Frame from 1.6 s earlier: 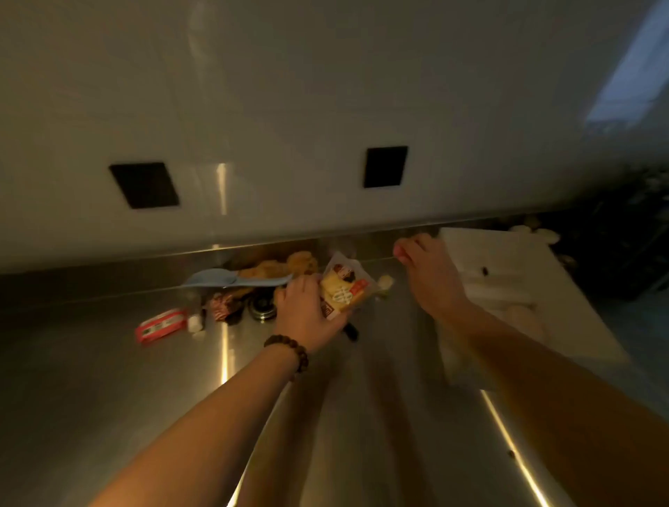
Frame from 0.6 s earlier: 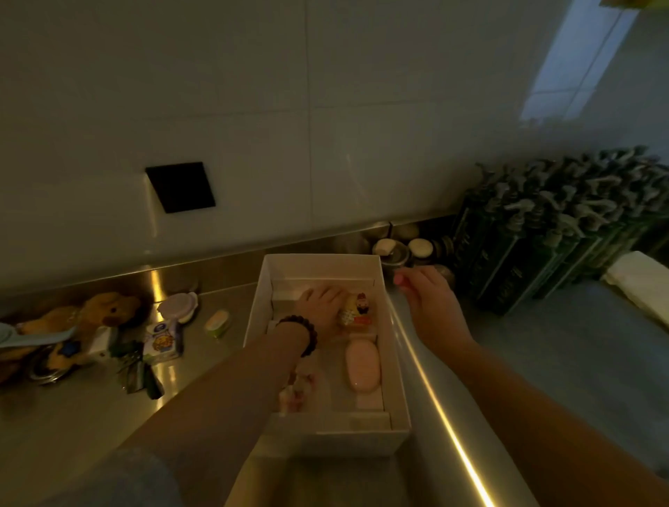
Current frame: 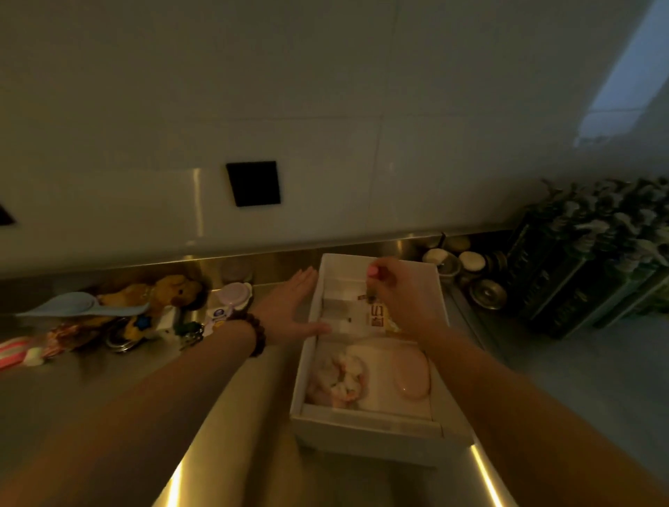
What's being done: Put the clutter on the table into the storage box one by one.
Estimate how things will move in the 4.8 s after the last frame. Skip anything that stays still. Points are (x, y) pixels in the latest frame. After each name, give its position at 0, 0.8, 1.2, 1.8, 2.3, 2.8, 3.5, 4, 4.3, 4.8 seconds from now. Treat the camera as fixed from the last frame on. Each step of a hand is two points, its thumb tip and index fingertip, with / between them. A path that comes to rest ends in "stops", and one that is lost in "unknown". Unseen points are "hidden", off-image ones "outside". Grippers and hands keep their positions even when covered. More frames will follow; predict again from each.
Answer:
small pink tube: (372, 274) (325, 289) hidden hidden hidden hidden hidden hidden (315, 300) (315, 300)
light blue hairbrush: (82, 306) (82, 306) (82, 306) (82, 306) (81, 309) (83, 309) (77, 246) (300, 235) (327, 259) (331, 265)
brown teddy bear: (152, 298) (152, 298) (152, 298) (152, 298) (149, 292) (144, 298) (117, 276) (345, 287) (396, 284) (371, 299)
red and white packet: (10, 352) (10, 352) (10, 352) (10, 352) (14, 356) (17, 360) (13, 313) (212, 294) (267, 290) (259, 297)
left hand: (331, 325)/(316, 267) (322, 316)/(312, 279) (298, 314)/(280, 286) (94, 370)/(76, 337) (37, 349)/(7, 315) (23, 360)/(13, 341) (27, 320)/(13, 297) (229, 302)/(215, 275) (283, 299)/(266, 276) (273, 307)/(255, 281)
right hand: (369, 277)/(367, 273) (322, 291)/(323, 279) (309, 278)/(310, 259) (147, 340)/(153, 318) (114, 324)/(110, 288) (129, 314)/(125, 293) (138, 287)/(142, 254) (351, 287)/(361, 256) (374, 290)/(372, 263) (356, 295)/(358, 272)

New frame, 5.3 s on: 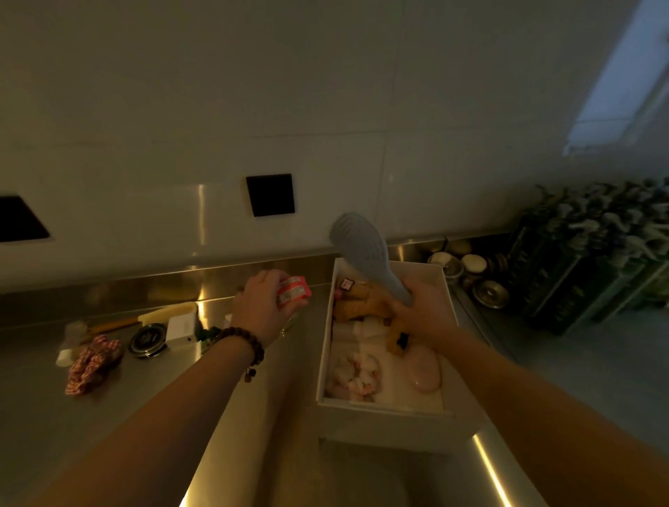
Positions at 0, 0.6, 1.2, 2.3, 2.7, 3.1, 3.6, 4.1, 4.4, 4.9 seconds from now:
light blue hairbrush: (369, 256) (372, 334) (371, 353) (377, 353) stops
red and white packet: (293, 291) (311, 300) (325, 314) (343, 354) (344, 361) stops
red checkered scrunchie: (93, 363) (93, 363) (93, 363) (93, 363) (93, 363) (93, 363) (93, 363) (103, 355) (101, 341) (81, 364)
small clear bottle with white cap: (70, 345) (70, 345) (70, 345) (70, 345) (70, 345) (70, 345) (70, 345) (67, 332) (72, 329) (116, 317)
round black tin: (148, 340) (148, 340) (148, 340) (148, 340) (148, 340) (148, 340) (148, 340) (144, 339) (145, 334) (118, 356)
left hand: (306, 300)/(289, 280) (327, 306)/(311, 283) (339, 324)/(327, 294) (346, 351)/(335, 303) (341, 351)/(320, 306) (190, 376)/(165, 338) (76, 396)/(53, 361) (108, 367)/(80, 328) (103, 350)/(77, 320) (66, 367)/(73, 342)
right hand: (389, 296)/(392, 294) (395, 359)/(402, 351) (376, 356)/(381, 343) (345, 332)/(334, 317) (337, 310)/(329, 293) (238, 346)/(227, 327) (132, 375)/(135, 345) (130, 356)/(139, 323) (132, 353)/(140, 332) (101, 369)/(114, 344)

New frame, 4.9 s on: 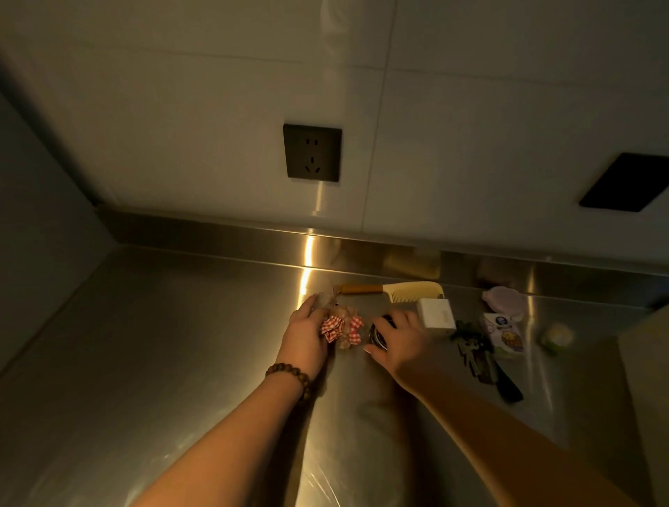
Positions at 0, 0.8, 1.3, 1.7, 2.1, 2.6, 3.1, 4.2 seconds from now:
red checkered scrunchie: (342, 327) outside outside outside outside outside outside outside
small clear bottle with white cap: (402, 292) (668, 326) outside outside outside outside outside outside
round black tin: (384, 331) outside outside outside outside stops
left hand: (327, 326)/(331, 299) (634, 361)/(667, 325) outside outside outside outside outside outside
right hand: (365, 341)/(370, 313) outside outside outside outside outside outside outside

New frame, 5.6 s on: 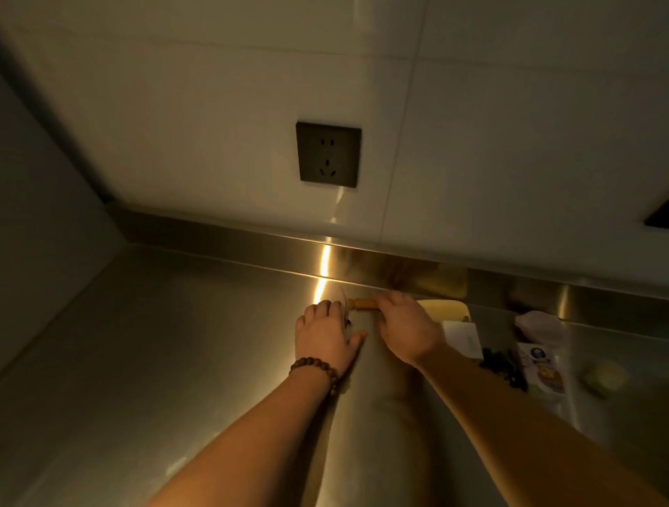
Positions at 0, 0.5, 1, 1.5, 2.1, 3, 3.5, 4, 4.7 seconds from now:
yellow comb with brown handle: (413, 307) (414, 308) (582, 298) outside outside outside stops
thin pink stick: (345, 306) (340, 307) (465, 292) outside outside outside outside stops
small printed tissue pack: (541, 369) (541, 369) (541, 369) (541, 369) (541, 369) (541, 369) (541, 369) (541, 369) (530, 362)
left hand: (363, 327)/(342, 305) (335, 306)/(332, 308) (456, 282)/(448, 285) outside outside outside outside (566, 450)/(523, 389) (465, 364)/(445, 310)
right hand: (380, 313)/(372, 291) (383, 315)/(371, 298) (567, 262)/(594, 235) outside outside outside outside (665, 408)/(643, 396) (518, 377)/(539, 349)

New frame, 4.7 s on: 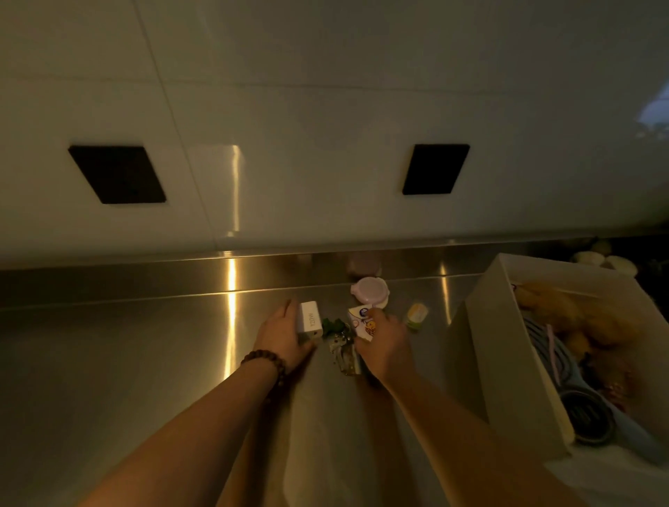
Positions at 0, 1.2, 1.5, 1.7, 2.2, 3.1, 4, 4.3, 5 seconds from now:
white charger block: (309, 319) (637, 362) (633, 400) (650, 413) (655, 427) stops
small printed tissue pack: (363, 322) outside outside outside (629, 302) (576, 297) stops
keys with green keychain: (343, 347) (343, 347) (343, 347) (343, 347) (343, 347) (343, 347) (351, 342) (358, 348) (527, 263)
small pale green and yellow case: (416, 315) (416, 315) (416, 315) (416, 315) (416, 315) hidden hidden (395, 326) (603, 275)
left hand: (316, 339)/(294, 298) (665, 393)/(654, 338) outside/(640, 379) outside (570, 358)/(537, 290) (518, 325)/(483, 287) (363, 343)/(342, 312) (358, 344)/(354, 329) (543, 257)/(538, 237)
right hand: (355, 337)/(369, 309) outside outside outside (623, 306)/(620, 286) (527, 290)/(516, 257) (395, 323)/(394, 313) (391, 324)/(384, 308) (581, 282)/(579, 249)

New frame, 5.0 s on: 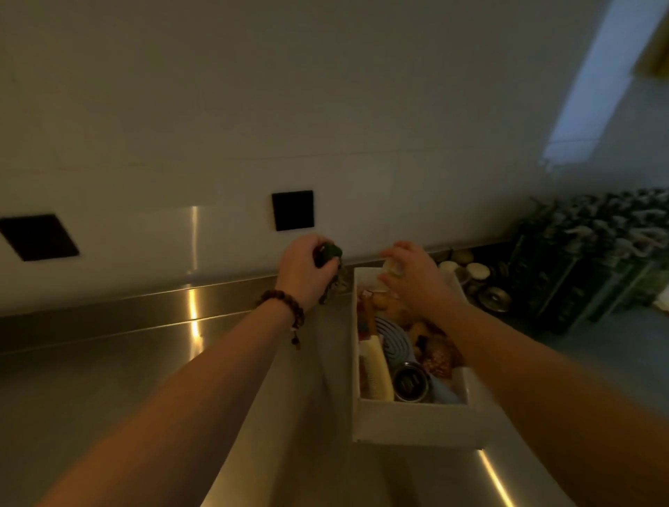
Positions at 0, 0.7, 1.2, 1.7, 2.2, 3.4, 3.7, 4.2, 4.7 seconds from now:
keys with green keychain: (329, 263) (419, 340) (408, 368) stops
small pale green and yellow case: (393, 268) (465, 318) hidden hidden hidden hidden hidden hidden hidden
round pale pink case: (275, 313) (275, 313) (275, 313) (275, 313) (277, 313) (400, 287) (438, 327) (438, 339) (438, 339)
left hand: (337, 258)/(333, 245) (429, 338)/(430, 325) (397, 339)/(376, 289) (354, 314)/(340, 290) (292, 322)/(273, 303) (391, 308)/(371, 265) (401, 351)/(371, 296) (394, 344)/(369, 296) (388, 333)/(375, 298)
right hand: (380, 274)/(380, 252) (453, 325)/(457, 295) (437, 364)/(424, 324) (368, 300)/(370, 277) (332, 308)/(337, 275) (400, 280)/(404, 269) (439, 318)/(431, 305) (453, 316)/(454, 283) (463, 346)/(461, 308)

